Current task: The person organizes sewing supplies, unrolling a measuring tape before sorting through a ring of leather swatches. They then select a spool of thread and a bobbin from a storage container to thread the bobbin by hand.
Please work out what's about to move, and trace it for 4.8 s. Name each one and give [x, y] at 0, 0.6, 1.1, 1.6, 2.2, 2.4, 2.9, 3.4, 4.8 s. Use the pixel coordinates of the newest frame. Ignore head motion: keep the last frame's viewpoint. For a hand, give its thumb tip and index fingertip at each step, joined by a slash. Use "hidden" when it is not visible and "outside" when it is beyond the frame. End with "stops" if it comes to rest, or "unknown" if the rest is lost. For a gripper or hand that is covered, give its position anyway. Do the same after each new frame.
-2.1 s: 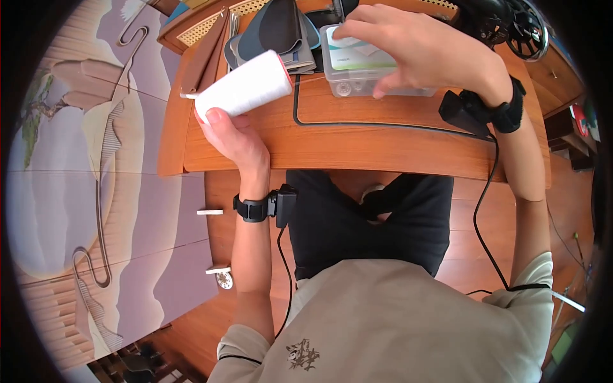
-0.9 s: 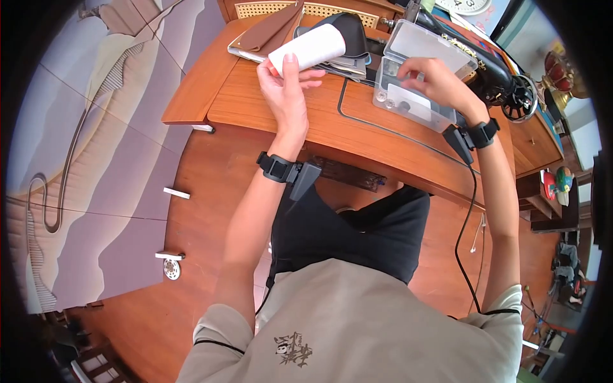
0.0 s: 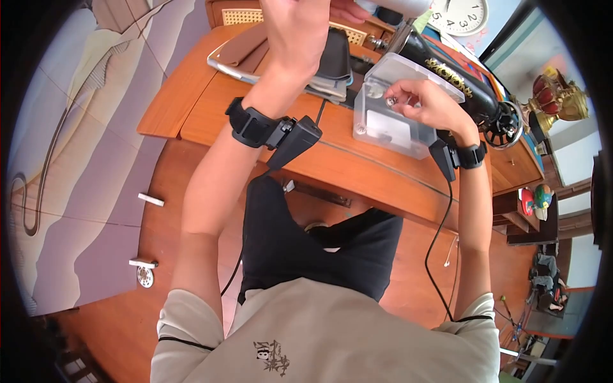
white thread spool with red core: [397, 5] hidden hidden hidden hidden hidden hidden hidden [473, 31]
metal bobbin: [391, 100] hidden hidden hidden [529, 60] [533, 58] [533, 56] [536, 61] hidden
right hand: [402, 108]/[390, 99] [532, 77]/[516, 78] [516, 66]/[505, 70] [535, 85]/[523, 82] [516, 55]/[525, 38] [520, 51]/[532, 37] [522, 52]/[532, 38] [527, 55]/[532, 38] [512, 36]/[490, 21]

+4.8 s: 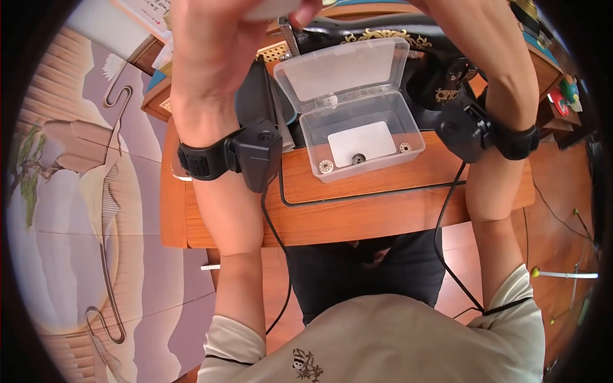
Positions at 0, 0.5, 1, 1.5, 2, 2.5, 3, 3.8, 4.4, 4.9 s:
white thread spool with red core: [271, 8] outside hidden hidden hidden hidden [315, 47] [383, 129] [387, 121] [387, 121]

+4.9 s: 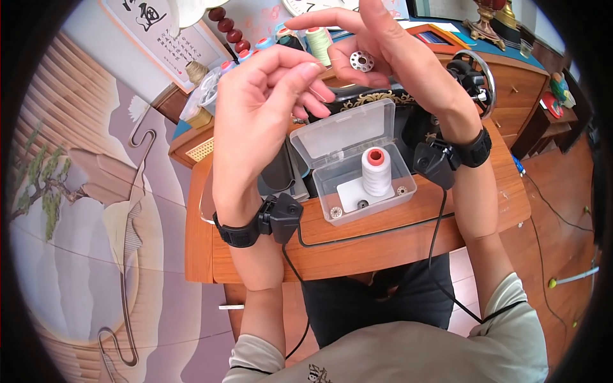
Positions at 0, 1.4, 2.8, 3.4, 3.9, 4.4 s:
metal bobbin: [361, 61] [311, 42] [304, 47] [293, 82] [290, 93] [310, 28]
left hand: [316, 67]/[323, 72] [337, 83]/[343, 80] [316, 92]/[330, 85] [275, 90]/[279, 68] [266, 58]/[264, 39] [319, 63]/[284, 27]
right hand: outside/[299, 28] [320, 38]/[304, 24] [324, 56]/[297, 30] [304, 80]/[294, 60] [311, 105]/[292, 76] [326, 28]/[320, 8]

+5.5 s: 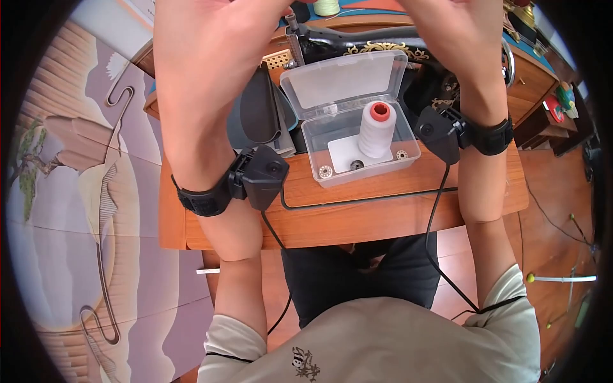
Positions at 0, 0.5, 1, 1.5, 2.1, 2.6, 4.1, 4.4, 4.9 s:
white thread spool with red core: [376, 130] [376, 130] [376, 130] [369, 143] [350, 133] stops
metal bobbin: hidden hidden [395, 58] [439, 131] [408, 144] hidden hidden [364, 204] [363, 216]
metal bobbin case: [356, 165] [356, 165] [356, 165] [356, 165] [356, 165] hidden [373, 206] [366, 210] hidden
left hand: outside [331, 1]/outside [361, 100]/[353, 70] [364, 125]/[377, 114] [353, 121]/[351, 94] [376, 108]/[372, 87] [391, 132]/[379, 97] [360, 216]/[367, 195] [361, 226]/[367, 210]

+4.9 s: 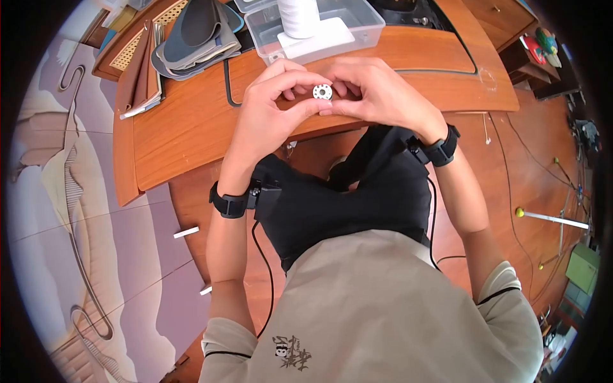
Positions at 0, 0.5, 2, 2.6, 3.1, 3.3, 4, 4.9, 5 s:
metal bobbin: [323, 92] [324, 94] [322, 90] [317, 89] [321, 83] [321, 83] [321, 88] [322, 79] [321, 79]
left hand: [323, 106]/[326, 83] [326, 105]/[330, 86] [325, 103]/[321, 81] [319, 101]/[318, 79] [316, 98]/[315, 77] [314, 94]/[314, 77] [313, 98]/[313, 82] [315, 92]/[312, 78] [315, 93]/[312, 79]
right hand: [325, 110]/[339, 90] [325, 111]/[334, 91] [335, 102]/[314, 70] [328, 97]/[329, 83] [327, 92]/[333, 81] [328, 95]/[332, 79] [329, 96]/[334, 80] [329, 88]/[336, 83] [329, 89]/[336, 84]

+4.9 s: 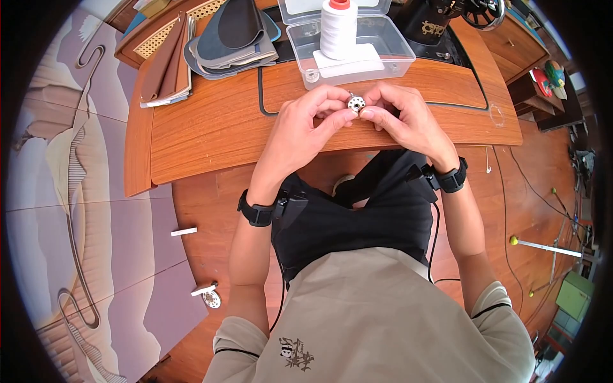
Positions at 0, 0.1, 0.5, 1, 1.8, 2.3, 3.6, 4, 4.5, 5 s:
metal bobbin: [356, 103] [355, 103] [355, 110] [354, 113] stops
left hand: [349, 115]/[347, 101] [349, 115]/[347, 101] [350, 121]/[348, 105] [351, 124]/[342, 108] [348, 123]/[343, 105] [349, 123]/[342, 105] [351, 127]/[348, 107] [356, 130]/[348, 110] [356, 127]/[348, 111] [352, 125]/[347, 108]
right hand: [362, 113]/[367, 108] [362, 113]/[367, 109] [362, 116]/[367, 109] [363, 116]/[367, 109] [362, 117]/[358, 96] [362, 118]/[356, 96] [360, 128]/[364, 107] [364, 123]/[368, 110] [364, 119]/[363, 109] [363, 116]/[358, 105]

